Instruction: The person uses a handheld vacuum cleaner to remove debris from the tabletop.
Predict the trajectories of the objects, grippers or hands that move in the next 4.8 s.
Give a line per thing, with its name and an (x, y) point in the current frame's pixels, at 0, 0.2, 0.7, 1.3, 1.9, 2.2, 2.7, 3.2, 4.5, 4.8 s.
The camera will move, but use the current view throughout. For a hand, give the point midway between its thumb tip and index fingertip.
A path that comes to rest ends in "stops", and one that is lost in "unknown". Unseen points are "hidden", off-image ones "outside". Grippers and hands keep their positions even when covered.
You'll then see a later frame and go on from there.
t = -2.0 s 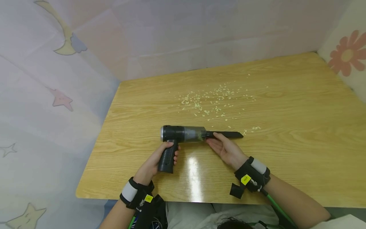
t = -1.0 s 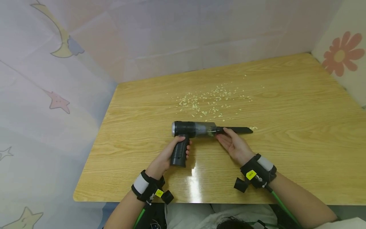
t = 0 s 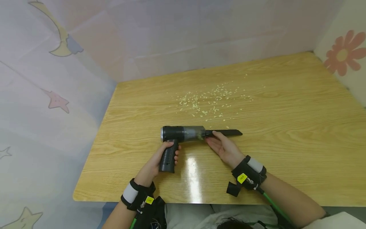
black handheld vacuum cleaner: (185, 134) (178, 136) (175, 134) (158, 137) (169, 131) (175, 128) (182, 125) (176, 128) (166, 127) (172, 125)
left hand: (181, 146) (173, 148) (170, 146) (153, 151) (165, 142) (171, 139) (179, 136) (172, 139) (164, 139) (169, 137)
right hand: (217, 132) (209, 134) (206, 131) (189, 133) (199, 126) (204, 124) (212, 122) (206, 125) (195, 121) (200, 120)

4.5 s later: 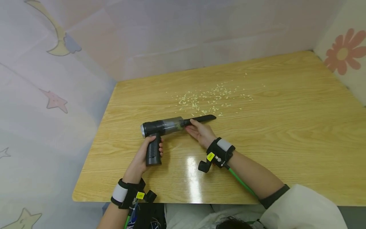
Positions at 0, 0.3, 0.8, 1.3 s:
black handheld vacuum cleaner: (165, 127) (171, 125) (181, 120) (191, 116)
left hand: (163, 139) (168, 137) (179, 131) (189, 126)
right hand: (195, 121) (200, 120) (210, 116) (220, 112)

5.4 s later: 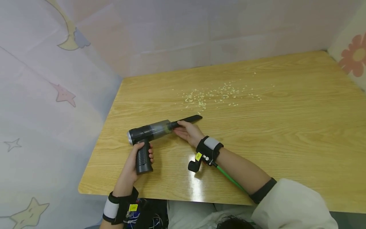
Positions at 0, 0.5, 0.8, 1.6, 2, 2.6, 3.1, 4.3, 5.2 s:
black handheld vacuum cleaner: (152, 132) (155, 127) (159, 124) (158, 123) (154, 126) (157, 121) (149, 128) (145, 126) (150, 126)
left hand: (151, 144) (155, 139) (159, 135) (158, 133) (153, 136) (158, 131) (150, 139) (146, 136) (152, 135)
right hand: (181, 123) (183, 117) (187, 115) (186, 113) (181, 115) (184, 111) (178, 117) (171, 114) (177, 113)

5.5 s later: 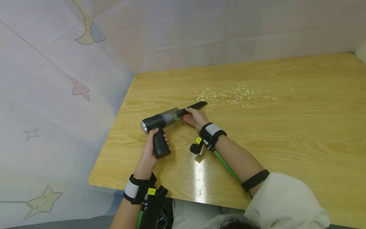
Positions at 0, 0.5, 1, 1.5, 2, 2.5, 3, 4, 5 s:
black handheld vacuum cleaner: (162, 120) (162, 119) (159, 122) (157, 123) (159, 120) (151, 124) (156, 118) (147, 122) (148, 118)
left hand: (165, 130) (165, 128) (160, 133) (158, 133) (160, 130) (153, 133) (159, 128) (148, 131) (150, 127)
right hand: (189, 109) (189, 107) (186, 112) (183, 112) (185, 109) (178, 112) (183, 108) (182, 111) (182, 107)

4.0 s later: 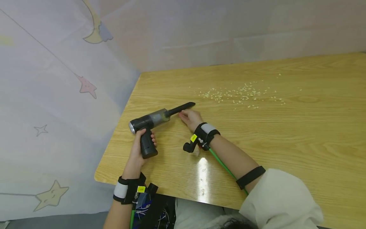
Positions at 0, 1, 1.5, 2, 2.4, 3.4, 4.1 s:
black handheld vacuum cleaner: (151, 121) (152, 117) (157, 113) (160, 111) (160, 110) (164, 107) (166, 105)
left hand: (152, 130) (154, 125) (159, 121) (162, 119) (163, 119) (165, 116) (169, 113)
right hand: (186, 110) (186, 107) (187, 105) (190, 104) (191, 104) (194, 104) (197, 103)

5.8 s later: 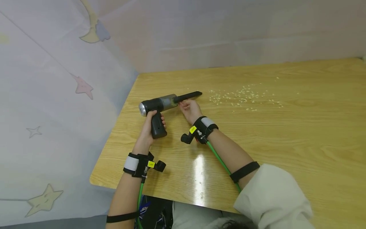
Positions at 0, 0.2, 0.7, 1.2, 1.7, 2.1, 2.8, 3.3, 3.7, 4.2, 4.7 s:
black handheld vacuum cleaner: (161, 104) (161, 103) (156, 107) (156, 104) (156, 103) (150, 104) (160, 102) (169, 100) (172, 100) (163, 106) (168, 107)
left hand: (163, 113) (163, 111) (158, 115) (159, 112) (158, 111) (154, 111) (162, 110) (171, 109) (174, 108) (165, 115) (168, 116)
right hand: (188, 101) (189, 101) (182, 104) (183, 101) (183, 101) (175, 102) (184, 100) (193, 99) (197, 99) (191, 105) (193, 106)

